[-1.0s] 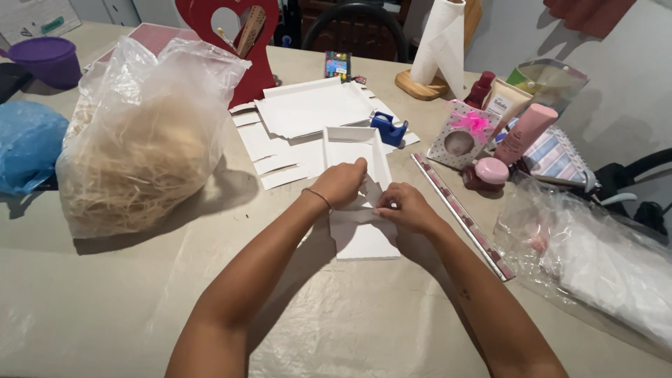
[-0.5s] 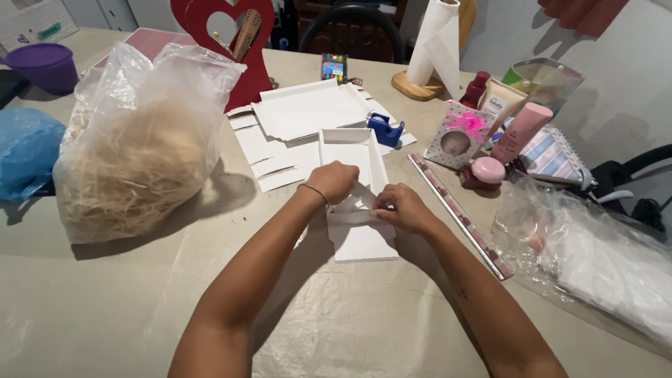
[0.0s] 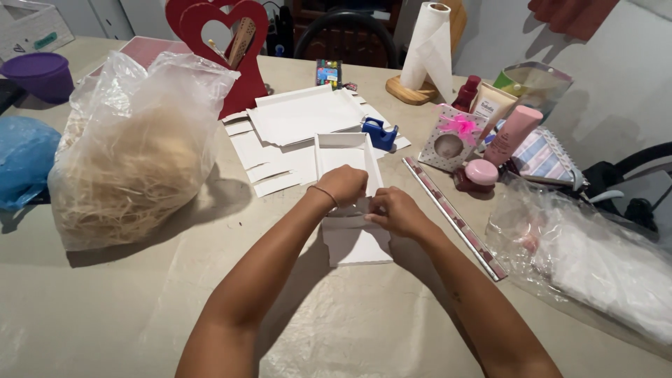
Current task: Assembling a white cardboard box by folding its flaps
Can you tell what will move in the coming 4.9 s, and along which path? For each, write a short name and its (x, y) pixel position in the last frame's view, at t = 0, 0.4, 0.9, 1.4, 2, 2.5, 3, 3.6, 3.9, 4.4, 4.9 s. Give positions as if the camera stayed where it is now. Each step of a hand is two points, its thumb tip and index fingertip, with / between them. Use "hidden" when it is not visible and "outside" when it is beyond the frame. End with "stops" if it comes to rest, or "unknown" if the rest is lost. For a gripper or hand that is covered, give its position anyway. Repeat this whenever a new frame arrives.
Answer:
left hand: (362, 194)/(362, 193) (352, 199)/(350, 199) (345, 218)/(345, 214) (345, 217)/(343, 218) (340, 218)/(345, 218) (345, 214)/(345, 222) (342, 221)/(346, 189) (346, 217)/(341, 216) (346, 216)/(344, 217) (343, 213)/(344, 212) (351, 215)/(345, 214)
right hand: (368, 220)/(372, 215) (369, 220)/(371, 215) (372, 219)/(374, 207) (380, 271)/(382, 249) (376, 231)/(371, 215) (376, 222)/(378, 217) (374, 198)/(379, 197) (376, 200)/(377, 197) (371, 220)/(370, 215) (365, 224)/(367, 211) (357, 228)/(346, 199)

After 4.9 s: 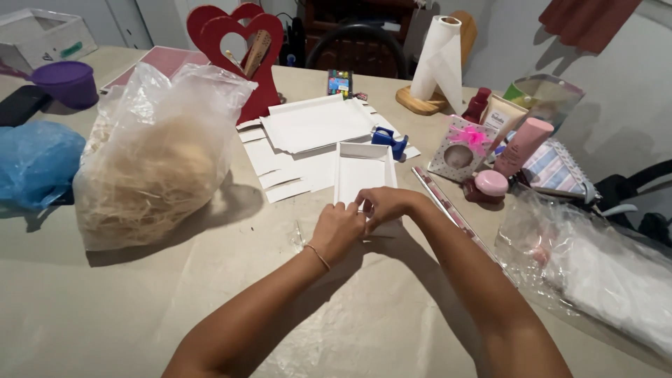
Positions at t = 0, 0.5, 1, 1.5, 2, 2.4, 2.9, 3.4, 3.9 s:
left hand: (362, 222)/(356, 221) (354, 219)/(353, 221) (354, 219)/(356, 223) (355, 223)/(356, 223) (356, 226)/(354, 226) (360, 233)/(358, 228) (354, 229)/(353, 226) (348, 237)/(349, 224) (351, 191)/(328, 172)
right hand: (367, 235)/(357, 206) (362, 225)/(348, 210) (363, 228)/(338, 209) (381, 234)/(378, 229) (370, 234)/(376, 227) (381, 237)/(375, 225) (378, 244)/(374, 228) (369, 243)/(373, 230) (393, 191)/(406, 177)

